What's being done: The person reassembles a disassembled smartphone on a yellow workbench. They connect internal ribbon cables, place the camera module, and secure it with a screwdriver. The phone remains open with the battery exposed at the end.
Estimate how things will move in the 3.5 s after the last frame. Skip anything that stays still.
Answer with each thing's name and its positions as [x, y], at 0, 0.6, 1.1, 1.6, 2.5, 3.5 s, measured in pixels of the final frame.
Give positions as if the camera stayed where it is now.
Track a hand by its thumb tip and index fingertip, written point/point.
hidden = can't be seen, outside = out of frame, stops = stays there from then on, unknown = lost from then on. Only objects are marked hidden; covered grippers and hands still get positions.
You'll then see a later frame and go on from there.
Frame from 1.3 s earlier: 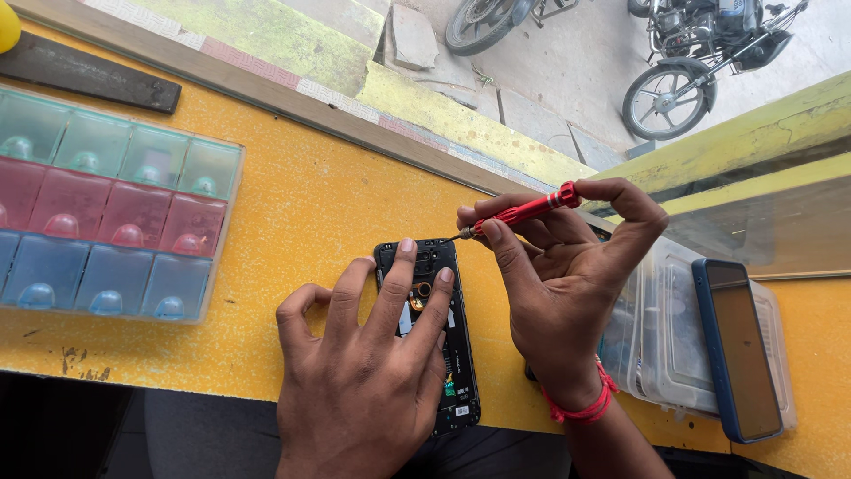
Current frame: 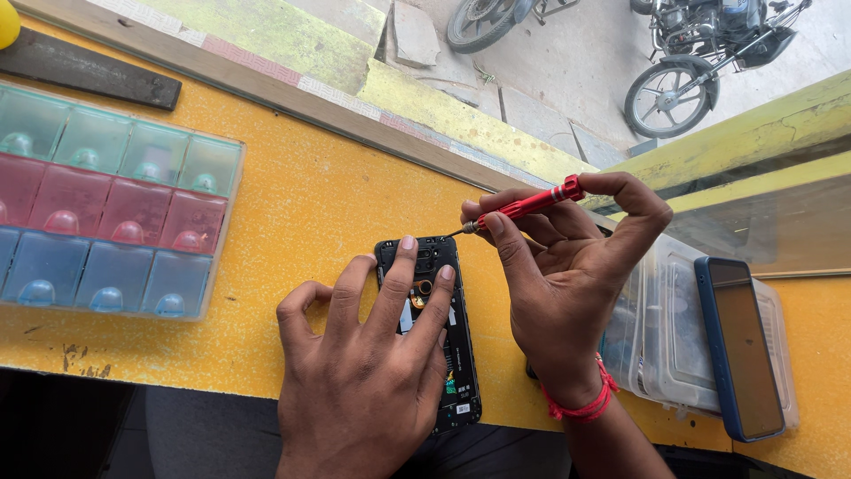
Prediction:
red precision screwdriver: [524, 208] [521, 210] [491, 217] [497, 224] [493, 211] [492, 213]
right hand: [496, 215]/[576, 188] [491, 216]/[571, 192] [482, 244]/[538, 208] [479, 228]/[538, 201] [472, 224]/[523, 184] [471, 221]/[528, 179]

